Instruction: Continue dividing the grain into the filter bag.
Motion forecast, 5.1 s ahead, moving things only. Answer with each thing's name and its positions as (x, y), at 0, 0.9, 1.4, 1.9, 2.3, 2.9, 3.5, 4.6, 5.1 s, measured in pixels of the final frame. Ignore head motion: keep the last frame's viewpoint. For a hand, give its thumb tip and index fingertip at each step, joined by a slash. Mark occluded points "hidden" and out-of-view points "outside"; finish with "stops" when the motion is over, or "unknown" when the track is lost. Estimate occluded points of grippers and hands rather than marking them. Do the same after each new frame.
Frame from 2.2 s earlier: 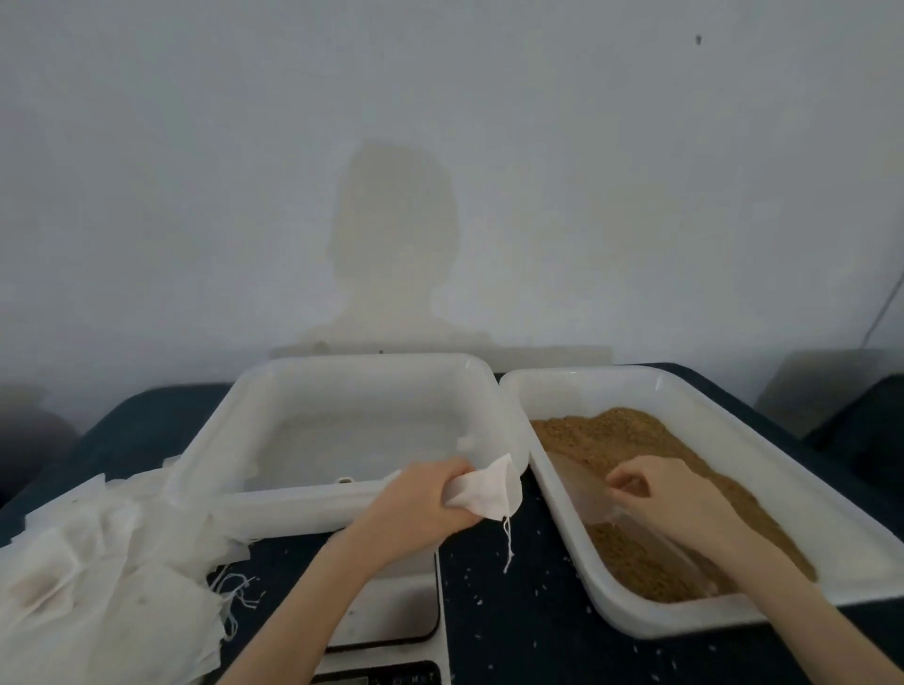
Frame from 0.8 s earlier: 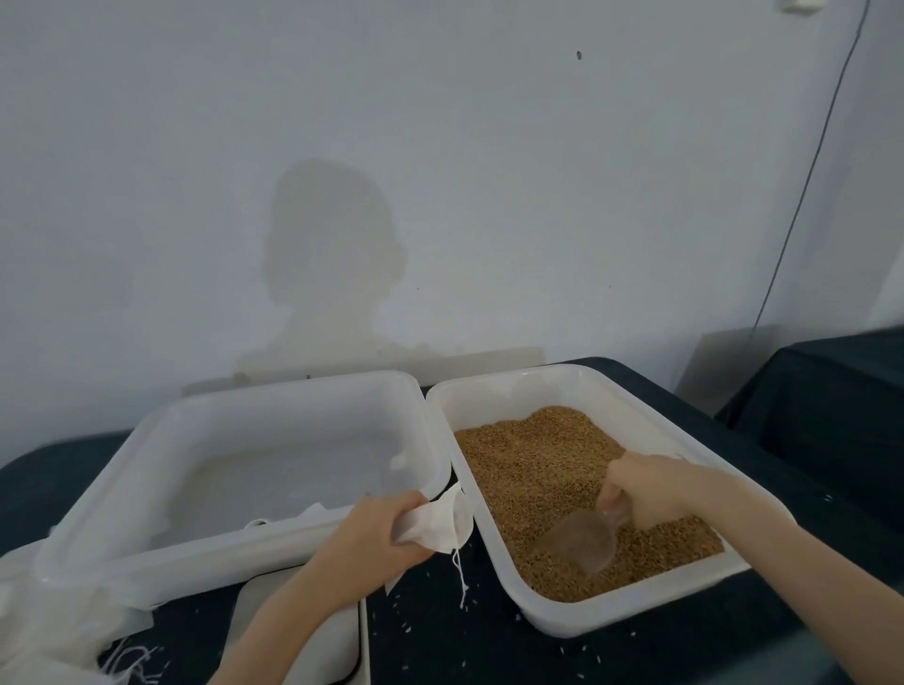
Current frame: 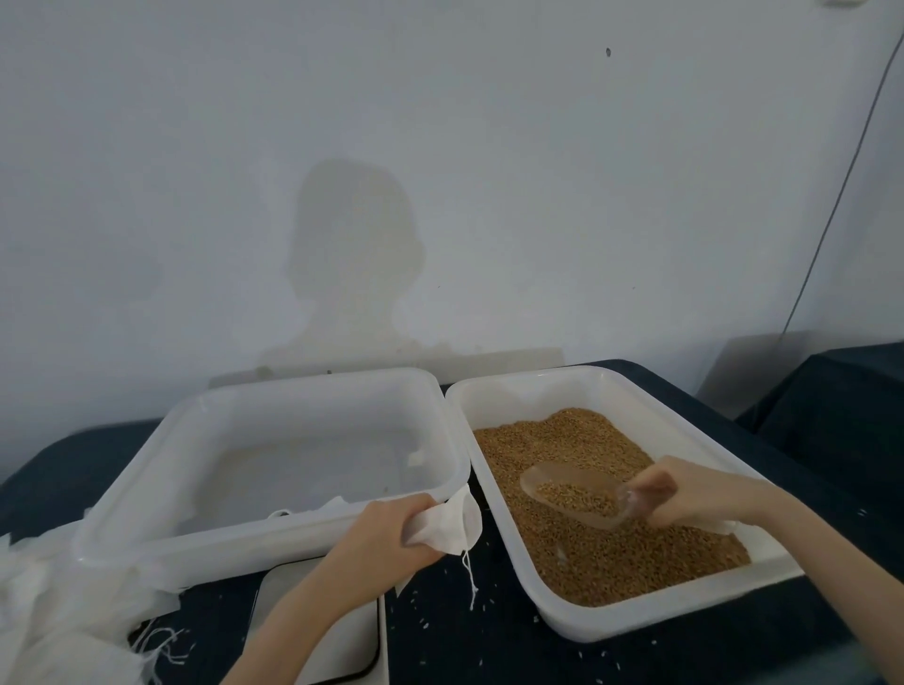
clear plastic scoop: (586, 497) (497, 497) (490, 489) (469, 509) (462, 505) (455, 469) (456, 463) (460, 485) (455, 489)
white drawstring filter bag: (448, 524) (403, 518) (385, 515) (392, 526) (400, 531) (411, 513) (416, 515) (383, 520) (379, 507)
left hand: (446, 539)/(449, 532) (409, 543)/(397, 534) (397, 540)/(382, 519) (411, 545)/(401, 494) (423, 547)/(412, 487) (441, 525)/(422, 487) (447, 523)/(428, 497) (419, 527)/(418, 502) (405, 506)/(409, 495)
right hand: (646, 523)/(614, 513) (561, 499)/(518, 485) (551, 493)/(512, 481) (526, 508)/(484, 500) (512, 503)/(481, 489) (489, 428)/(467, 427) (495, 405)/(486, 411) (509, 482)/(475, 463) (494, 494)/(464, 470)

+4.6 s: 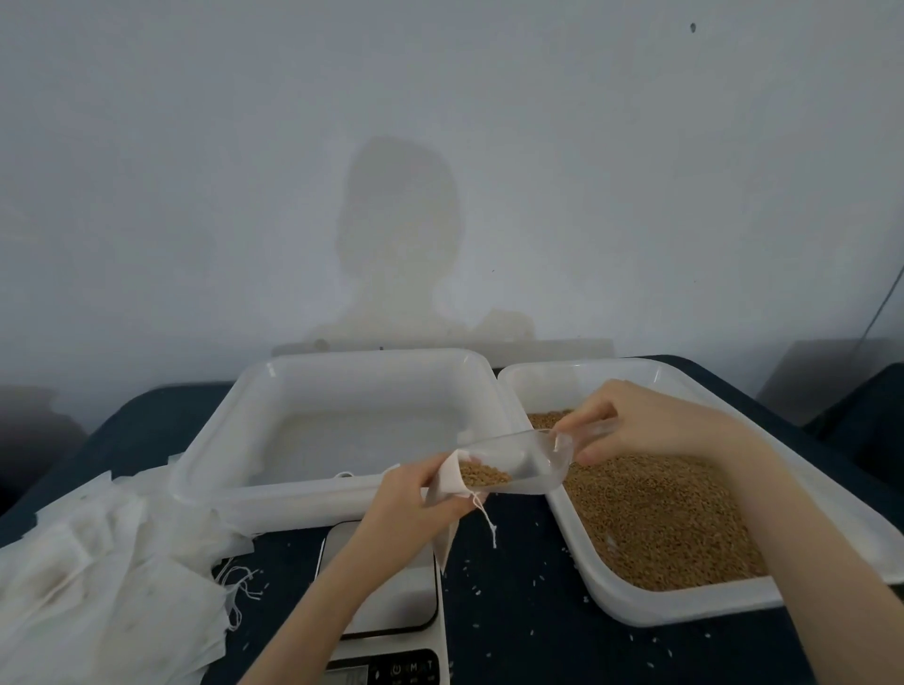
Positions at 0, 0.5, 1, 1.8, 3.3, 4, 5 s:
clear plastic scoop: (525, 462) (519, 465) (590, 457) (610, 504) stops
white drawstring filter bag: (451, 487) (447, 475) (407, 522) (355, 553) (334, 553) (339, 464) (336, 463)
left hand: (484, 498)/(485, 474) (471, 476)/(476, 466) (436, 496)/(448, 495) (334, 556)/(348, 518) (344, 500)/(347, 499) (323, 456)/(316, 457) (93, 559)/(100, 534)
right hand: (574, 462)/(541, 442) (558, 473)/(529, 448) (627, 487)/(615, 467) (632, 495)/(622, 469) (335, 495)/(357, 508) (352, 446)/(342, 448) (208, 545)/(191, 559)

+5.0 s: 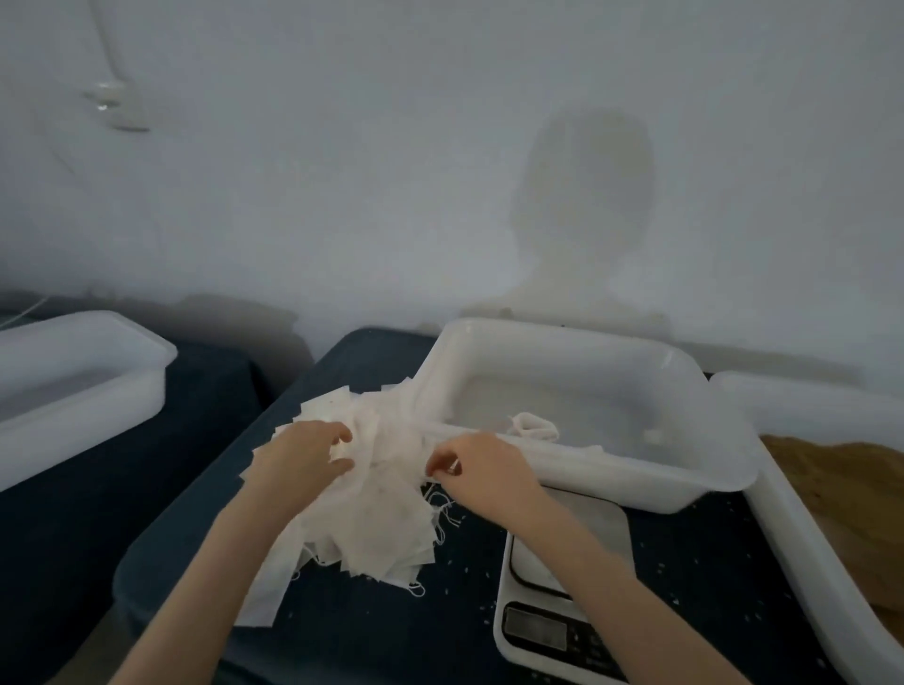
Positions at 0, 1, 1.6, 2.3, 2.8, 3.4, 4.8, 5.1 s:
clear plastic scoop: (887, 571) (887, 571) (887, 571) (887, 571) (887, 571) (887, 571) outside outside
white drawstring filter bag: hidden (448, 487) (547, 503) (580, 504) (605, 497) (646, 485) (753, 516) (734, 505)
left hand: (352, 452)/(354, 433) (440, 492)/(448, 488) (579, 533)/(557, 441) (603, 522)/(596, 443) (634, 536)/(623, 446) (663, 510)/(651, 476) (762, 544)/(756, 506) (745, 533)/(740, 508)
right hand: (437, 468)/(422, 475) (465, 466)/(460, 500) (542, 476)/(560, 508) (589, 498)/(585, 522) (622, 496)/(623, 519) (674, 487)/(653, 480) outside outside

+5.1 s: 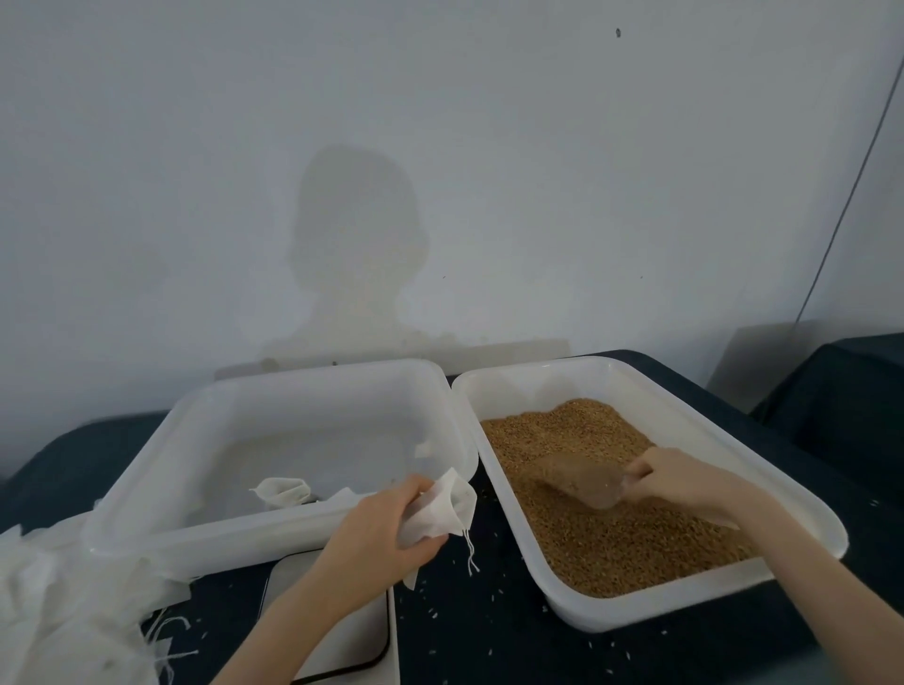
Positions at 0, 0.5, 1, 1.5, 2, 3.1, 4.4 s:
clear plastic scoop: (590, 480) (545, 454) (484, 500) (453, 505) (440, 497) (421, 459) (476, 452)
white drawstring filter bag: (439, 510) (417, 505) (394, 518) (383, 520) (372, 517) (399, 510) (374, 522)
left hand: (451, 533)/(444, 511) (428, 529)/(425, 498) (408, 544)/(398, 491) (411, 545)/(395, 473) (406, 545)/(367, 507) (441, 521)/(395, 500) (393, 514)/(386, 493)
right hand: (620, 494)/(627, 504) (581, 478)/(560, 464) (519, 503)/(503, 496) (478, 501)/(479, 502) (465, 488)/(496, 486) (472, 386)/(450, 414) (500, 471)/(486, 465)

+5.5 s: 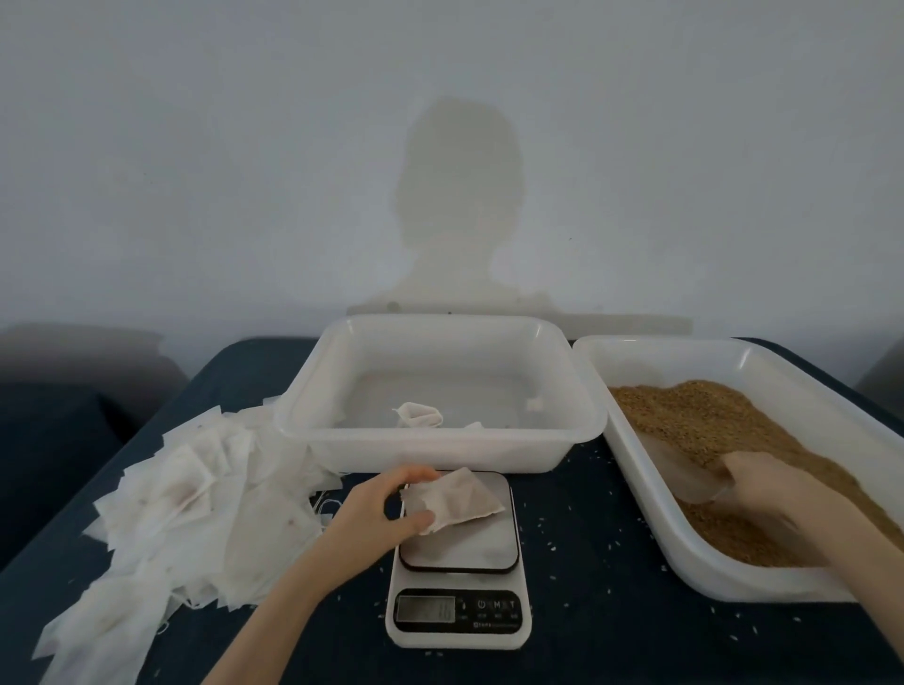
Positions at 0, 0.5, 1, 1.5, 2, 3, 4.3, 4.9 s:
clear plastic scoop: (692, 475) (687, 478) (687, 478) (687, 478) (687, 478) (697, 469) (719, 446) (615, 459)
white drawstring filter bag: (455, 500) (450, 502) (419, 502) (428, 489) (458, 463) (523, 484) (512, 491) (510, 484)
left hand: (431, 514)/(440, 477) (365, 495)/(381, 487) (365, 506)/(385, 499) (454, 539)/(406, 432) (492, 493)/(479, 455) (543, 508)/(536, 483) (529, 518)/(524, 498) (531, 512)/(526, 477)
right hand: (709, 504)/(717, 488) (603, 439)/(600, 440) (397, 504)/(434, 508) (439, 453)/(447, 472) (458, 426)/(471, 450) (731, 492)/(724, 479) (767, 480)/(748, 454) (658, 469)/(638, 450)

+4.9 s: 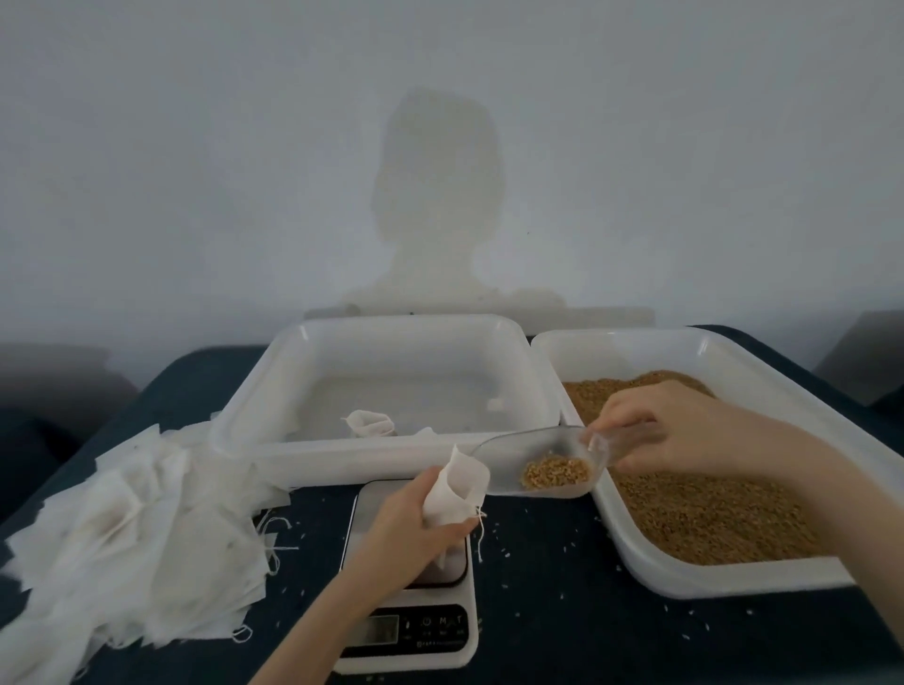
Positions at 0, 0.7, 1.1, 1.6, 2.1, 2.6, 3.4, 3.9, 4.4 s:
clear plastic scoop: (554, 462) (518, 451) (484, 404) (482, 407) (642, 419) (632, 459) (611, 470) stops
white drawstring filter bag: (456, 491) (458, 490) (462, 455) (451, 453) (433, 497) (416, 515) (402, 519) (402, 517) (385, 533)
left hand: (476, 520)/(470, 484) (489, 509)/(470, 465) (502, 463)/(464, 431) (476, 459)/(446, 433) (421, 478)/(438, 487) (411, 530)/(415, 485) (311, 515)/(323, 506) (298, 523)/(313, 516) (301, 524)/(316, 516)
right hand: (600, 469)/(579, 450) (558, 429)/(525, 411) (544, 334)/(487, 359) (531, 365)/(487, 364) (669, 459)/(692, 456) (642, 467)/(681, 479) (436, 517)/(424, 509) (424, 520)/(418, 495) (395, 523)/(385, 518)

